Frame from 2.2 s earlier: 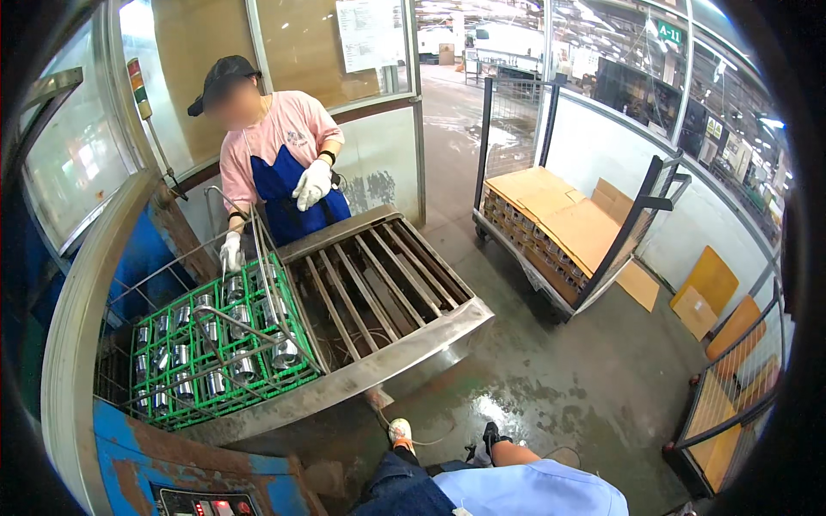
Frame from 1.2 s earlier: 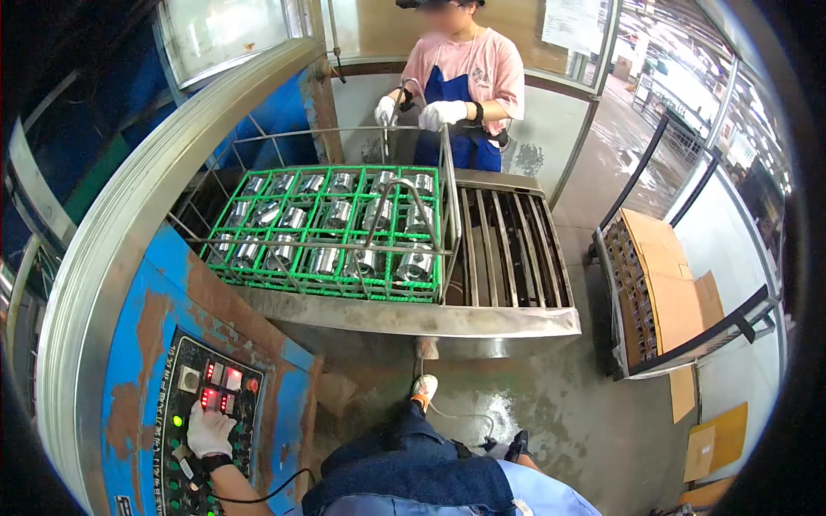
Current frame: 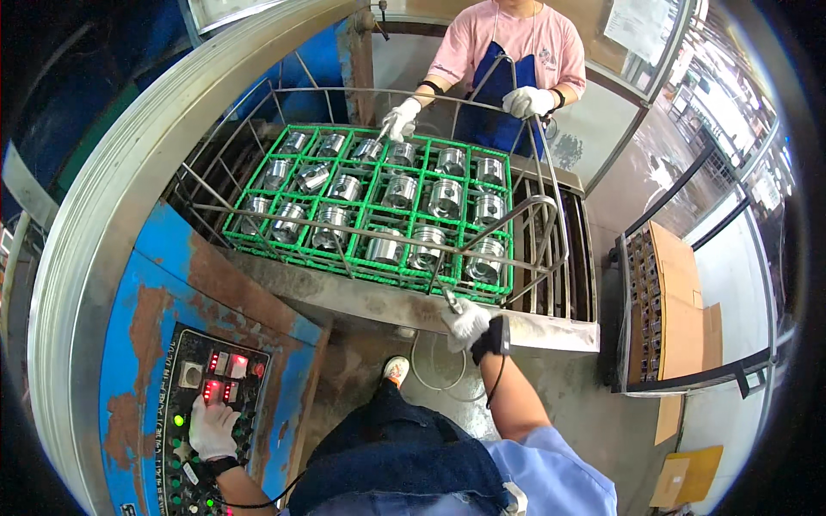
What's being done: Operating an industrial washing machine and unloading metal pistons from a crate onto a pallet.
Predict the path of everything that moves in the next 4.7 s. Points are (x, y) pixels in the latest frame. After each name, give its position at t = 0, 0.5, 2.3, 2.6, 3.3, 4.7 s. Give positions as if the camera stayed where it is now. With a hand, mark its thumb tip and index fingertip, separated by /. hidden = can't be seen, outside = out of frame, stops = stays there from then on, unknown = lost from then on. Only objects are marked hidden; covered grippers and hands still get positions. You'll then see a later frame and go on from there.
air blow gun with hose: (453, 303) (465, 315) (361, 278) (325, 272) (319, 296) (511, 349)
left hand: (192, 401)/(204, 396) (187, 394)/(200, 391) (166, 375)/(176, 373) (161, 364)/(173, 363) (155, 358)/(166, 358) (157, 330)/(155, 323)
right hand: (441, 310)/(447, 316) (456, 317)/(452, 313) (345, 287)/(349, 291) (319, 287)/(318, 283) (309, 308)/(313, 310) (483, 348)/(496, 340)

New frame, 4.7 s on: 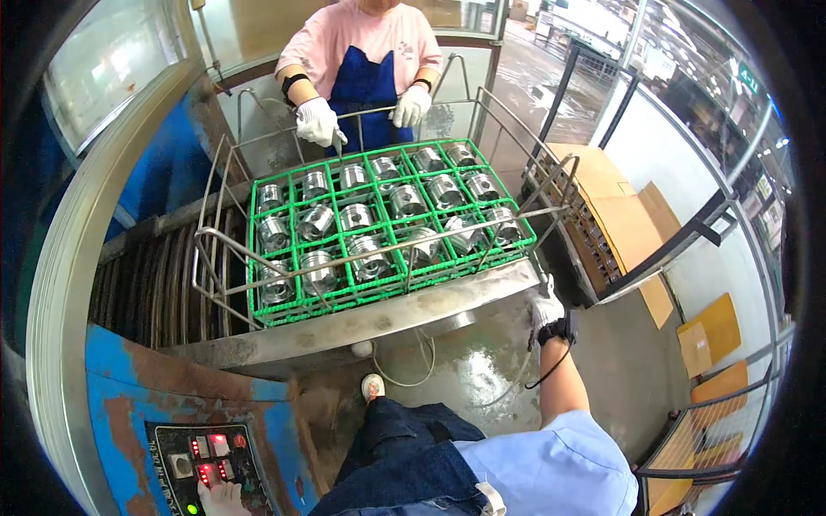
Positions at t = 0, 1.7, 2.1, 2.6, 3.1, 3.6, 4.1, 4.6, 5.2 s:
air blow gun with hose: (542, 283) (448, 209) (383, 238) (318, 238) (280, 239) (291, 237) (310, 221) (333, 221) (367, 201)
left hand: (216, 483)/(205, 477) (192, 260)/(188, 268) (194, 259)/(189, 270) (197, 265)/(193, 275) (201, 261)/(195, 273) (200, 266)/(191, 272) (198, 265)/(190, 274) (196, 265)/(193, 275) (195, 259)/(187, 270)
right hand: (522, 295)/(525, 284) (449, 213)/(457, 211) (399, 236)/(399, 232) (329, 241)/(332, 238) (291, 252)/(286, 250) (290, 247)/(297, 248) (314, 225)/(319, 225) (351, 227)/(359, 223) (374, 218)/(380, 218)

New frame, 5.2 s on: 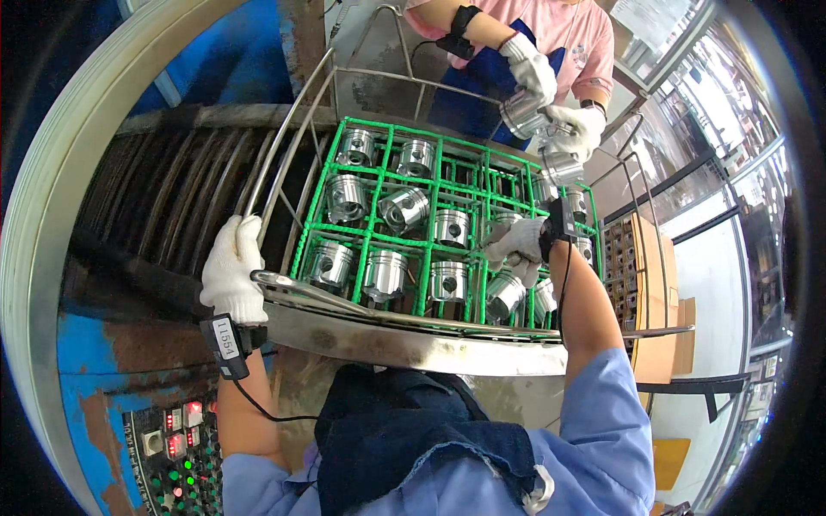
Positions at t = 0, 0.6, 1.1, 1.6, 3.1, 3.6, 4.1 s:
air blow gun with hose: (496, 235) (560, 248) (574, 257) (611, 265) (567, 193) (521, 240) (419, 176)
right hand: (495, 260)/(499, 261) (562, 273)/(569, 275) (577, 279)/(575, 273) (620, 264)/(625, 252) (555, 198)/(557, 213) (515, 260)/(517, 248) (415, 190)/(427, 176)

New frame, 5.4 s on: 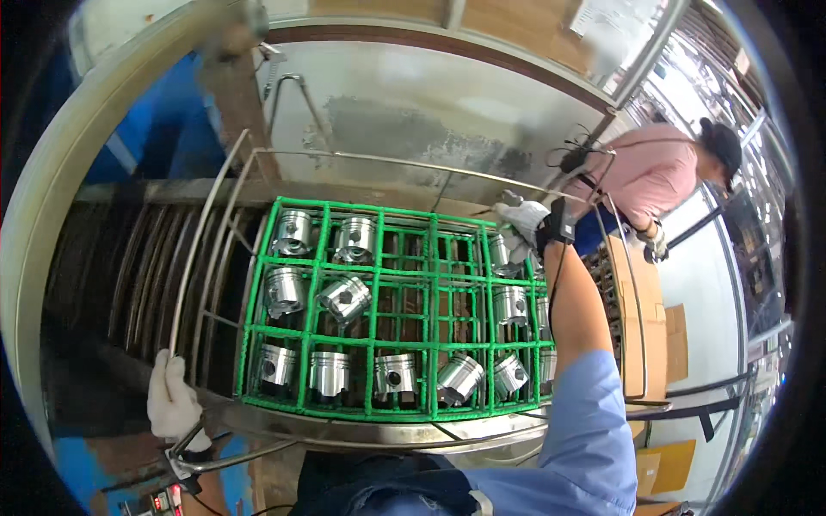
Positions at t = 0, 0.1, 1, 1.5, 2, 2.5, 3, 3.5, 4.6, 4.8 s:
air blow gun with hose: (508, 201) (472, 191) (358, 190) (457, 308) (305, 428) (547, 461) (557, 445) (416, 492) hidden hidden
left hand: (172, 360)/(166, 350) (177, 359)/(171, 350) (182, 364)/(167, 347) (180, 352)/(186, 349) (176, 344)/(168, 328) (205, 406)/(179, 381) (340, 506)/(324, 487) outside outside outside
right hand: (505, 211)/(515, 226) (457, 196)/(462, 217) (336, 201)/(341, 219) (459, 330)/(463, 315) (323, 443)/(312, 429) (533, 461)/(532, 459) (547, 444)/(540, 449) (413, 499)/(413, 487) unknown

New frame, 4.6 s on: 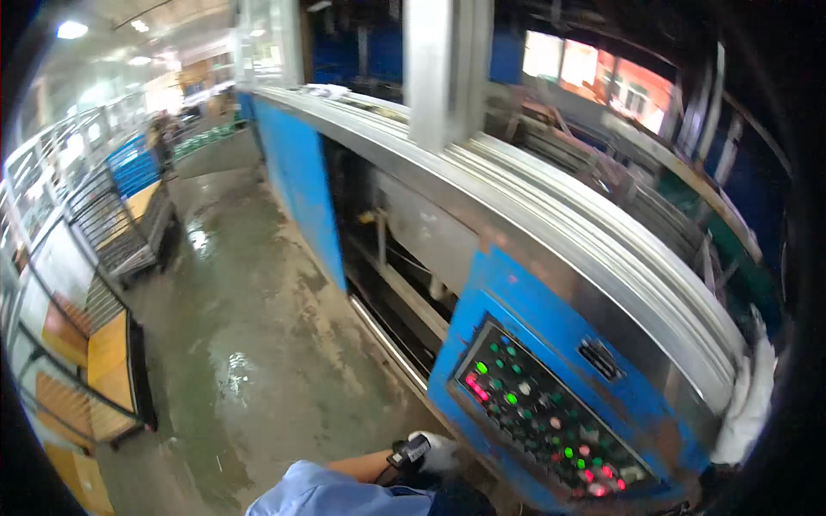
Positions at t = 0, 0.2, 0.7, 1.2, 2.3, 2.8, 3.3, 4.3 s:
air blow gun with hose: (725, 425) (753, 339) (753, 339) (753, 339) hidden hidden hidden hidden
left hand: (455, 469)/(462, 452) (474, 440)/(470, 431) (507, 397)/(515, 426) (510, 489)/(508, 492) unknown

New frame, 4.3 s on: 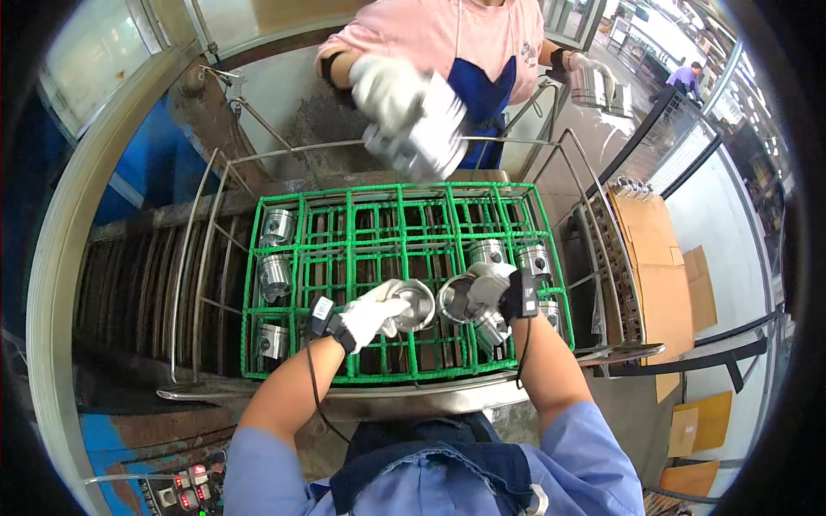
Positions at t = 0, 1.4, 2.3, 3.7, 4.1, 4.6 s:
shiny metal piston: (410, 306) (406, 305) (380, 311) (649, 350) (640, 319) (645, 260)
shiny metal piston: (458, 299) (455, 308) (452, 333) (645, 412) (652, 348) (668, 295)
shiny metal piston: hidden (342, 305) (335, 289) (651, 311) (645, 283) (650, 238)
shiny metal piston: (487, 255) (501, 300) (520, 305) (663, 413) (668, 352) (681, 301)
left hand: (408, 302)/(412, 288) (336, 319)/(333, 294) (395, 316)/(371, 301) (654, 340)/(656, 328) (646, 308)/(647, 304) (651, 251)/(651, 253)
right hand: (472, 293)/(473, 284) (471, 290)/(489, 297) (482, 338)/(490, 310) (650, 415)/(650, 410) (657, 353)/(653, 353) (673, 303)/(670, 303)

